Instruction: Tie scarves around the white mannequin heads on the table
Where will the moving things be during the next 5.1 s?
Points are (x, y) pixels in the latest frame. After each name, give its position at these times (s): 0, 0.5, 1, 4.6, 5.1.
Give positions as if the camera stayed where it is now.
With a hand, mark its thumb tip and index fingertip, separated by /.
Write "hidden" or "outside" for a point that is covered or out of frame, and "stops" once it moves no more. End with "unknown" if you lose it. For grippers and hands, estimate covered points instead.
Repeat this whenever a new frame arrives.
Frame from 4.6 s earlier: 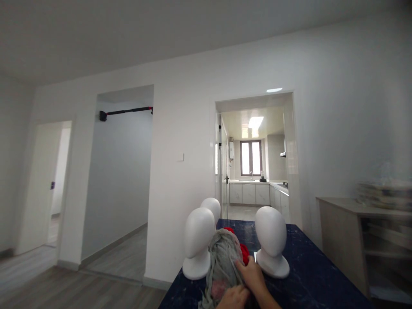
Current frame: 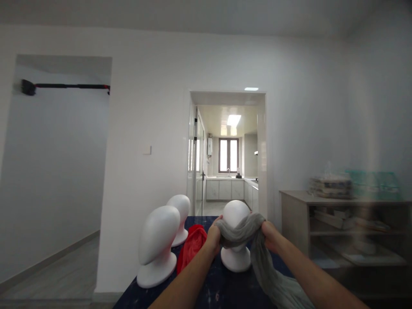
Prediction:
grey scarf: (256, 245) (256, 258) (275, 230) (275, 301) (256, 298)
left hand: (224, 216)/(226, 214) (224, 245)/(223, 233) (208, 210)/(207, 210) (239, 285)/(238, 273) (233, 291)/(236, 276)

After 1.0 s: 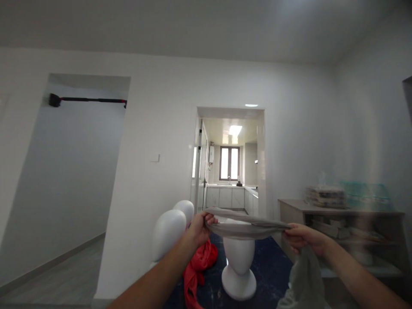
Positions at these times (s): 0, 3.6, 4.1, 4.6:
grey scarf: (270, 230) (272, 298) (255, 295) (246, 293)
left hand: (214, 212)/(213, 213) (239, 282)/(238, 272) (233, 287)/(236, 275) (233, 276)/(234, 276)
right hand: (285, 230)/(288, 234) (249, 284)/(248, 275) (252, 284)/(250, 277) (254, 283)/(251, 278)

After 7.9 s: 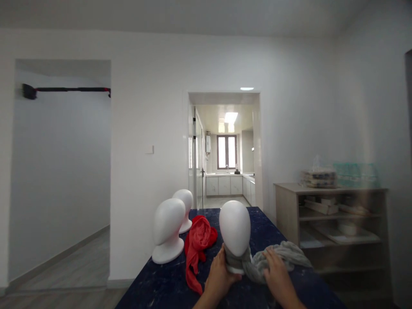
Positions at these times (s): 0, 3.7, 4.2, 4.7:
grey scarf: (265, 262) (262, 225) stops
white mannequin head: (235, 235) (249, 203) stops
coral red scarf: (199, 245) (199, 245) (198, 237) (199, 231)
right hand: (271, 267)/(263, 251) (253, 231)/(259, 225) (249, 271)/(249, 260) (248, 253)/(246, 252)

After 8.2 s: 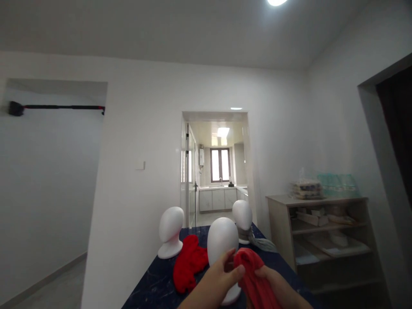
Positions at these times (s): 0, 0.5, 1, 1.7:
coral red scarf: (253, 276) (239, 256) (241, 241) (262, 231)
left hand: (243, 267)/(243, 254) (236, 240)/(237, 236) (247, 212)/(251, 208) (224, 215)/(219, 206)
right hand: (254, 269)/(243, 286) (247, 259)/(238, 253) (240, 263)/(235, 254) (267, 231)/(259, 229)

